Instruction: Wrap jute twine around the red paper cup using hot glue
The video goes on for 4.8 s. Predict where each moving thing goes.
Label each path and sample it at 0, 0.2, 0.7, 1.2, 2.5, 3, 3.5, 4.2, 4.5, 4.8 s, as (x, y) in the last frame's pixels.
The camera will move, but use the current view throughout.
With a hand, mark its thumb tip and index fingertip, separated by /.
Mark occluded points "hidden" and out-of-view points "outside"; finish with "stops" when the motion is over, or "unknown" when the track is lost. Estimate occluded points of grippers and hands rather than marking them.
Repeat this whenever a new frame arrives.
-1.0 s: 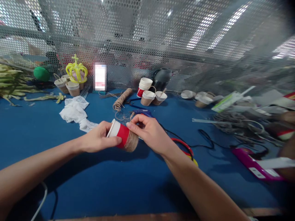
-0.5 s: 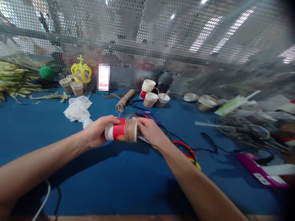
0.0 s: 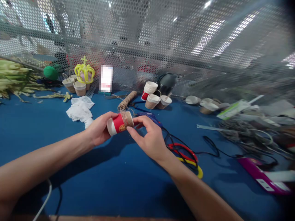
red paper cup wrapped with twine: (120, 123) (121, 124) (120, 125) (125, 127) (125, 141) (126, 142) (127, 145) (127, 149) (128, 152) (128, 163)
jute twine strand: (131, 112) (131, 112) (130, 112) (135, 117) (130, 129) (131, 130) (132, 130) (130, 132) (130, 132) (135, 134)
left hand: (119, 115)/(124, 116) (119, 116)/(125, 117) (120, 116)/(124, 117) (128, 126)/(126, 132) (129, 134)/(128, 137) (127, 143)/(128, 139) (129, 145)/(128, 143) (131, 146)/(125, 147) (132, 147)/(124, 148) (132, 157)/(130, 160)
right hand: (129, 127)/(131, 123) (130, 128)/(131, 124) (129, 129)/(130, 126) (138, 121)/(138, 127) (138, 131)/(132, 127) (136, 134)/(135, 138) (135, 135)/(136, 139) (131, 139)/(133, 141) (130, 137)/(130, 139) (135, 130)/(134, 133)

